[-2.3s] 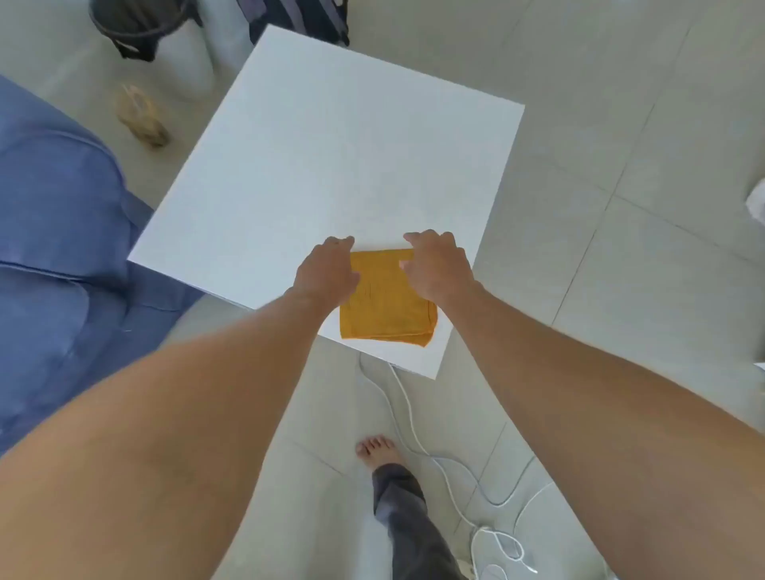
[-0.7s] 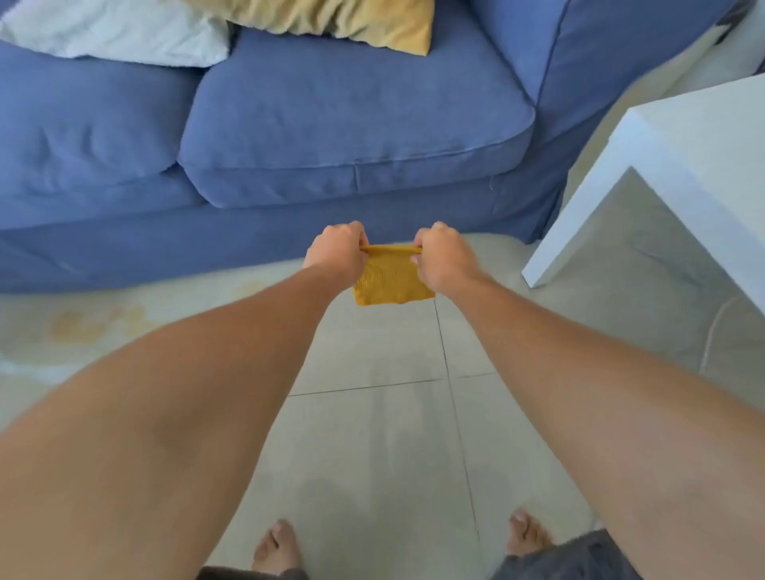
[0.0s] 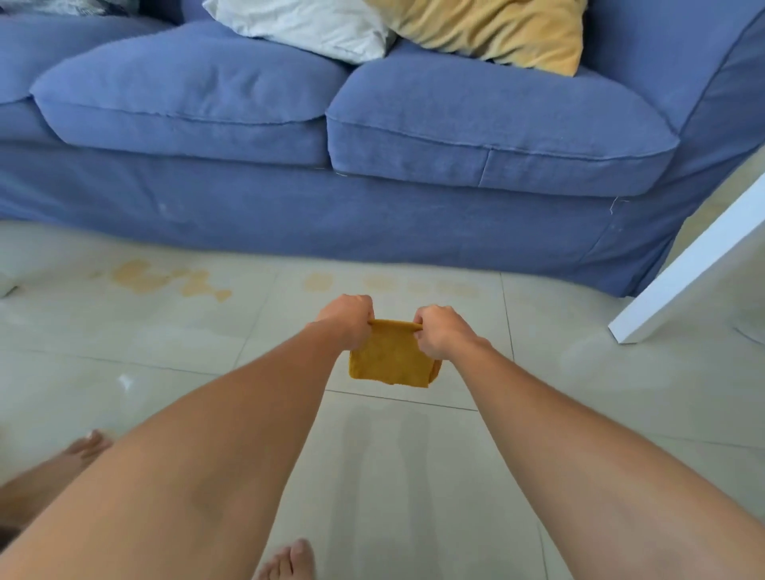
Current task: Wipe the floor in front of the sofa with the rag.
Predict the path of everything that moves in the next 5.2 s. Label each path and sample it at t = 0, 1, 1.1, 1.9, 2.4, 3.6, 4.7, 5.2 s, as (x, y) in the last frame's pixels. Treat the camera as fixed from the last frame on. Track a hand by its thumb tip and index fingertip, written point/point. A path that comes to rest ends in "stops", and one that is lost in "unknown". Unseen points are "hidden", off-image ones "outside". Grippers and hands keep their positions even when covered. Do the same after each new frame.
folded yellow rag: (393, 353) (309, 284) (311, 285) (332, 280) (315, 337) (339, 353) (412, 330) (381, 311)
left hand: (360, 318)/(366, 317) (280, 300)/(284, 279) (295, 291)/(289, 275) (348, 274)/(336, 256) (342, 342)/(334, 314) (369, 361)/(358, 329) (443, 342)/(433, 311) (409, 315)/(392, 290)
right hand: (420, 330)/(414, 329) (333, 312)/(338, 304) (355, 319)/(362, 314) (380, 331)/(381, 317) (413, 334)/(420, 320) (426, 358)/(435, 341) (488, 353)/(498, 340) (495, 358)/(507, 341)

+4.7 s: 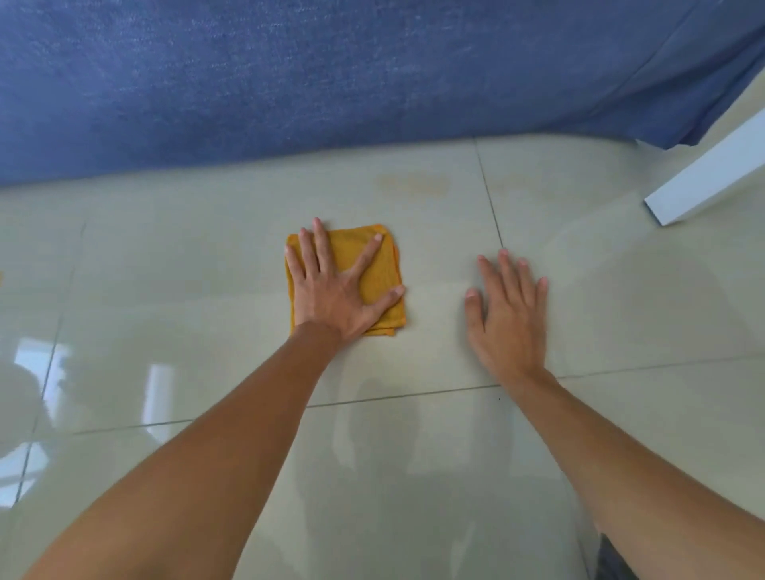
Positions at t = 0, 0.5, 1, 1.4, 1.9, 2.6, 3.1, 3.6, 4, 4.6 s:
folded yellow rag: (344, 281) (283, 254) (424, 211) (359, 327) (416, 176) (440, 272) (544, 165) (575, 291) (396, 339) (147, 272)
left hand: (401, 287)/(375, 234) (336, 249)/(300, 207) (478, 217)/(450, 174) (415, 335)/(385, 276) (471, 177)/(434, 140) (491, 287)/(469, 231) (605, 170)/(566, 132) (634, 307)/(618, 253) (445, 347)/(428, 288) (196, 263)/(164, 224)
right hand: (476, 292)/(487, 261) (486, 296)/(501, 261) (516, 292)/(521, 263) (550, 318)/(559, 283) (544, 320)/(558, 285) (624, 309)/(638, 282) (627, 307)/(642, 279) (662, 296)/(667, 273) (458, 310)/(469, 273) (357, 321)/(373, 283)

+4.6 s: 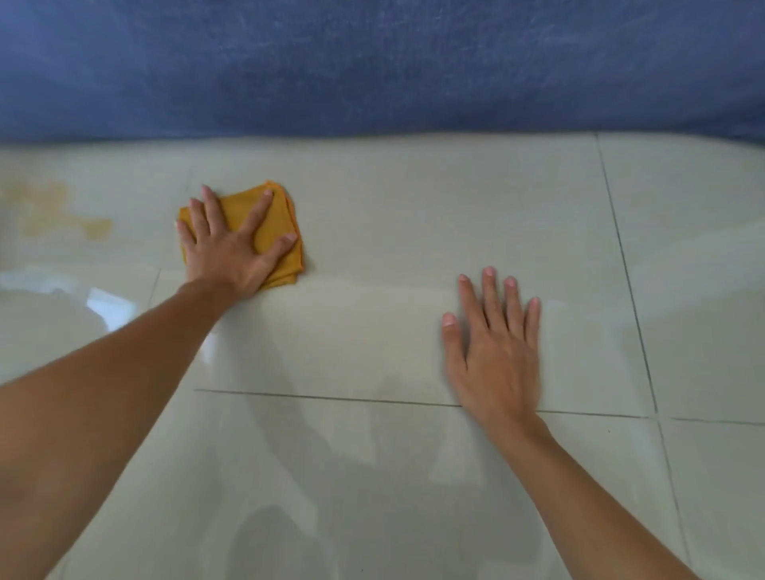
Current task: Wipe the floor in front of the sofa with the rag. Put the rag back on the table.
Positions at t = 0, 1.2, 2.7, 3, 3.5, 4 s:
folded yellow rag: (241, 238) (705, 276) outside hidden hidden hidden
left hand: (289, 234)/(262, 191) outside outside unknown
right hand: (453, 318)/(471, 278) outside outside unknown

